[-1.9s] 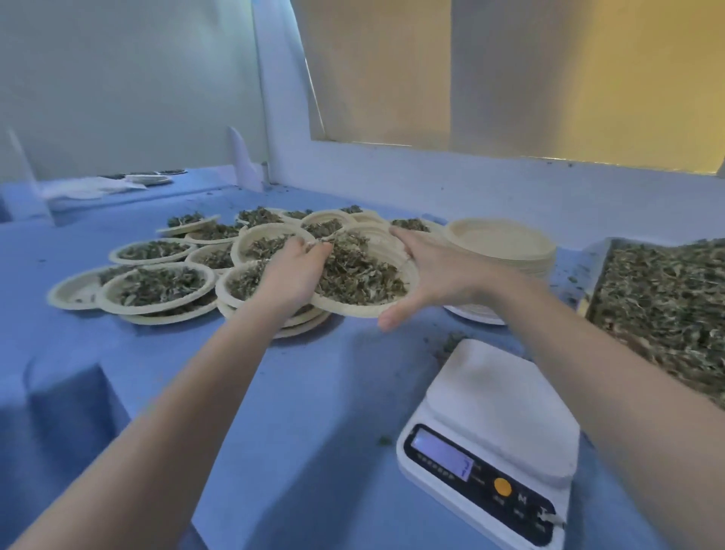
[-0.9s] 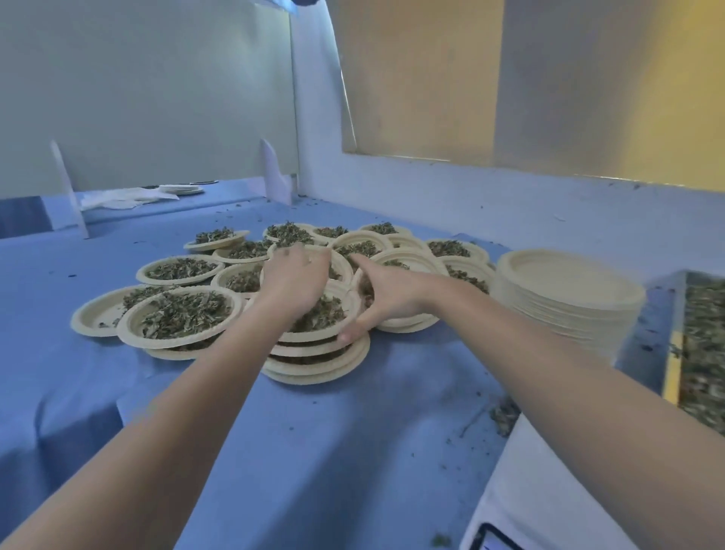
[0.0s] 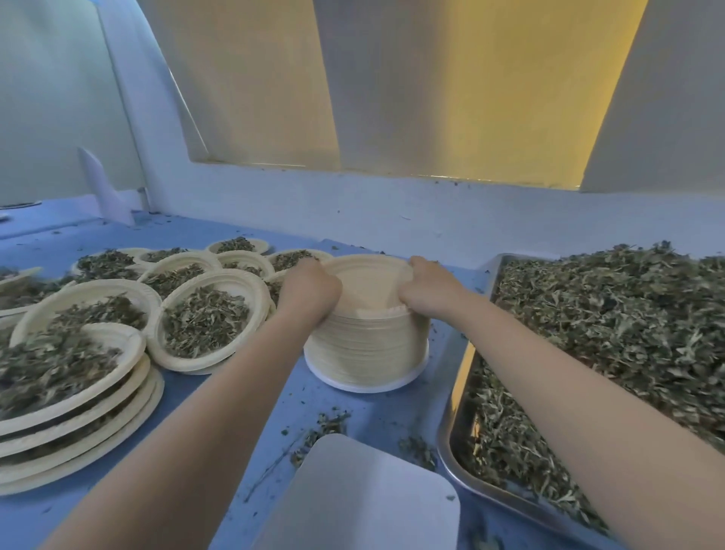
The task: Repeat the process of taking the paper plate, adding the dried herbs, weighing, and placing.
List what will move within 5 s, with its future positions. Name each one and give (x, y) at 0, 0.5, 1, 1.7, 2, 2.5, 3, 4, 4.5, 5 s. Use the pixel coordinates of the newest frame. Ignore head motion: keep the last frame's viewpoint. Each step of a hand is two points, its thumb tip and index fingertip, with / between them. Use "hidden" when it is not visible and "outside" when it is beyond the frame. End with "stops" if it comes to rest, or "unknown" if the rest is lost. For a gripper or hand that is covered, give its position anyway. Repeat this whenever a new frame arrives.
beige paper plate: (368, 284) (371, 264) (372, 467) outside outside stops
handful of dried herbs: hidden hidden hidden hidden hidden hidden hidden (622, 469) (636, 410) (493, 373)
left hand: (317, 287)/(319, 285) (302, 258)/(314, 266) (272, 455)/(302, 447) (274, 454)/(248, 393) (281, 445)/(263, 386) (299, 443)/(281, 379) (623, 461)/(602, 404) (614, 516)/(580, 403) (613, 442)/(606, 410) (461, 393)/(464, 365)
right hand: (408, 289)/(406, 271) (431, 255)/(414, 221) (462, 430)/(421, 349) (398, 469)/(411, 396) (380, 465)/(393, 390) (380, 459)/(389, 391) (624, 479)/(608, 415) (651, 506)/(590, 415) (616, 440)/(598, 397) (458, 406)/(452, 346)

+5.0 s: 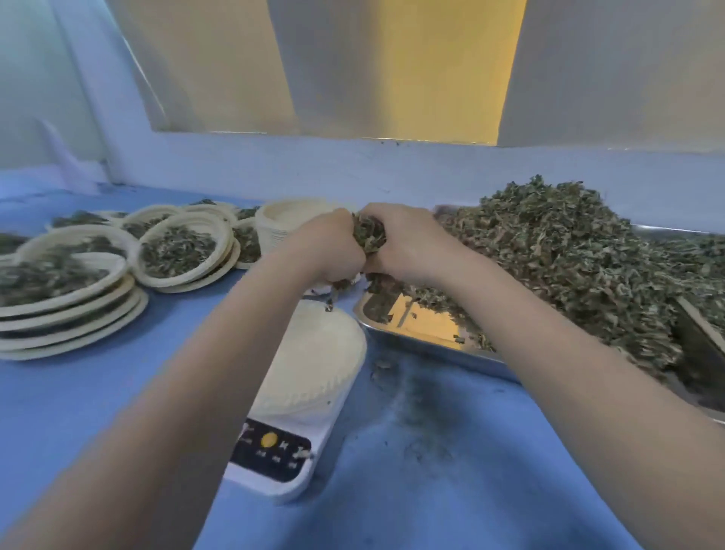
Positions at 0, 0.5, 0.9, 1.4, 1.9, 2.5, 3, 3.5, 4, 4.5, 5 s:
handful of dried herbs: (367, 236) (276, 353) stops
pinch of dried herbs: hidden hidden hidden hidden (258, 338) (284, 274) hidden hidden hidden hidden hidden
pinch of dried herbs: hidden hidden hidden hidden hidden hidden hidden (281, 323) (286, 288) (281, 285) (374, 285)
left hand: (351, 255)/(353, 237) (262, 308)/(267, 248) (257, 286)/(278, 267) (240, 294)/(254, 271) (233, 302)/(245, 280) (227, 293)/(236, 277) (232, 294)/(238, 278) (227, 300)/(238, 279) stops
right hand: (349, 263)/(349, 230) (263, 325)/(272, 281) (257, 287)/(256, 287) (261, 294)/(260, 296) (249, 341)/(240, 336) (279, 264)/(275, 260) (355, 286)/(353, 272) (262, 336)/(261, 312) (277, 261)/(267, 261) (274, 258)/(262, 253) (369, 248)/(358, 250)

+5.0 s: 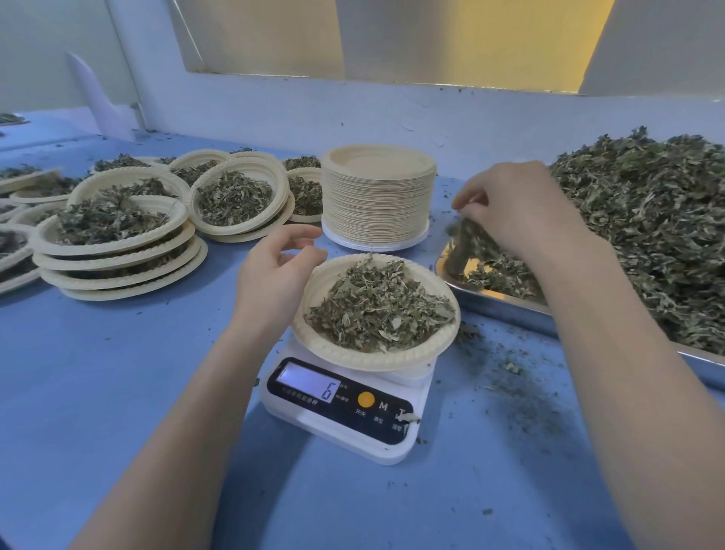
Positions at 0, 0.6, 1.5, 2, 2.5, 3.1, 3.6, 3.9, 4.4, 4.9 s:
beige paper plate: (376, 312) (376, 312) (376, 312) (376, 312) (376, 312) (376, 312) (376, 312) (376, 312) (374, 306) (178, 218)
handful of dried herbs: (378, 306) (378, 306) (378, 306) (378, 306) (378, 306) (378, 306) (378, 306) (378, 306) (378, 303) (180, 214)
pinch of dried herbs: hidden (467, 267) (414, 247) (452, 215) (455, 213) (477, 214) hidden hidden hidden hidden
left hand: (322, 249)/(329, 230) (322, 249)/(329, 230) (321, 248)/(322, 231) (321, 246)/(322, 229) (319, 249)/(324, 233) (321, 252)/(326, 235) (320, 253)/(323, 235) (316, 252)/(319, 239) (318, 263)/(323, 245) (101, 193)/(127, 171)
right hand: (467, 199)/(451, 202) (465, 281)/(464, 264) (398, 245)/(393, 222) (433, 197)/(438, 186) (440, 195)/(445, 186) (466, 192)/(467, 188) (459, 278)/(465, 255) (445, 261)/(444, 252) (441, 378)/(393, 249) (240, 269)/(212, 166)

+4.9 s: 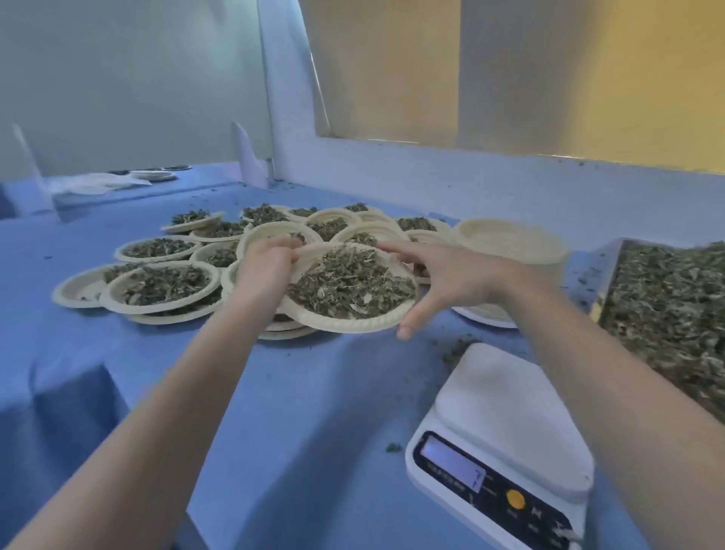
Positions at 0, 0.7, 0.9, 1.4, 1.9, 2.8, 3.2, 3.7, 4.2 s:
beige paper plate: (348, 287) (275, 273) (272, 269) stops
beige paper plate: (511, 240) (511, 240) (511, 240) (508, 240) (505, 240) (542, 258) (522, 386) (516, 392) (519, 394)
handful of dried herbs: (350, 284) (276, 271) (274, 268) stops
left hand: (286, 256)/(303, 238) (233, 252)/(243, 247) (232, 235)/(233, 227) (414, 222)/(411, 207) (475, 236)/(455, 216) (458, 242)/(478, 247) (436, 372)/(454, 358) (456, 335)/(430, 293) (436, 343)/(446, 298)
right hand: (395, 338)/(371, 241) (304, 298)/(293, 242) (305, 291)/(298, 229) (408, 260)/(397, 214) (539, 252)/(548, 249) (602, 270)/(626, 263) (586, 391)/(609, 402) (562, 356)/(588, 370) (534, 342)/(545, 343)

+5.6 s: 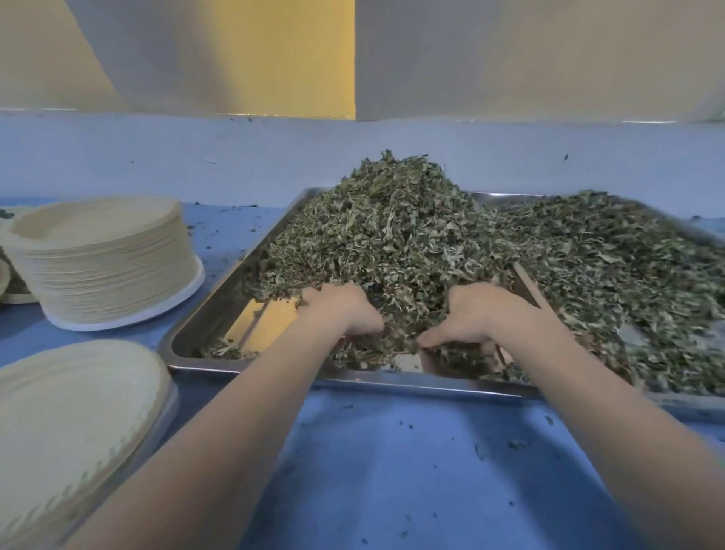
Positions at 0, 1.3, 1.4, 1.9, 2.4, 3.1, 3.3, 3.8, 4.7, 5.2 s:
handful of dried herbs: (401, 325) (380, 311) (363, 290) (55, 323) outside stops
clump of dried herbs: hidden hidden hidden hidden hidden hidden hidden (12, 342) outside outside
left hand: (368, 326)/(347, 301) (369, 280)/(379, 295) (353, 255)/(366, 271) (84, 257)/(117, 267) outside outside outside outside outside outside
right hand: (414, 345)/(454, 329) (374, 326)/(358, 282) (357, 300)/(343, 257) (75, 319)/(56, 296) outside/(27, 304) outside outside outside outside outside

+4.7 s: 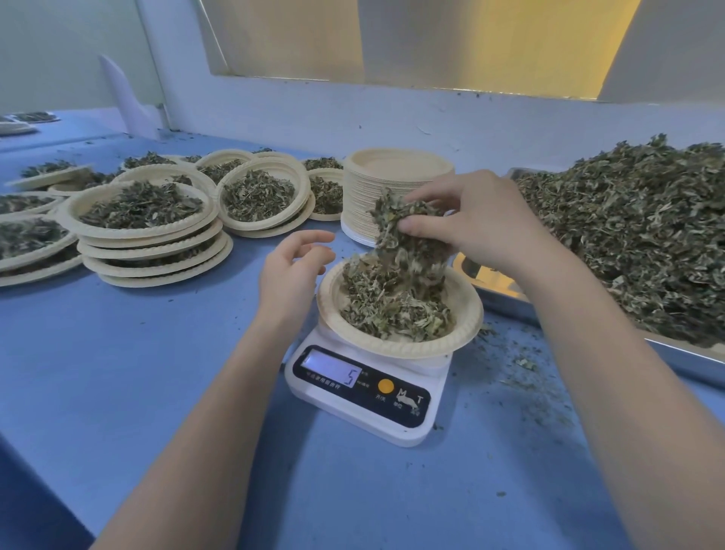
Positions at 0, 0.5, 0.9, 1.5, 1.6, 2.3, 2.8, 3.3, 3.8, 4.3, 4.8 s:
clump of dried herbs: (406, 227) (408, 209) (415, 198) (412, 196) (433, 180) hidden hidden hidden hidden hidden hidden
pinch of dried herbs: hidden hidden hidden hidden hidden (395, 269) (422, 216) (420, 218) (415, 221) (482, 207) hidden
right hand: (397, 219)/(396, 197) (403, 212)/(402, 186) (407, 198)/(409, 173) (405, 197)/(410, 170) (428, 181)/(429, 156) (380, 275)/(382, 261) (423, 197)/(415, 194) (418, 199)/(410, 192) (413, 203)/(407, 196) (491, 195)/(483, 189) (391, 320)/(382, 296)

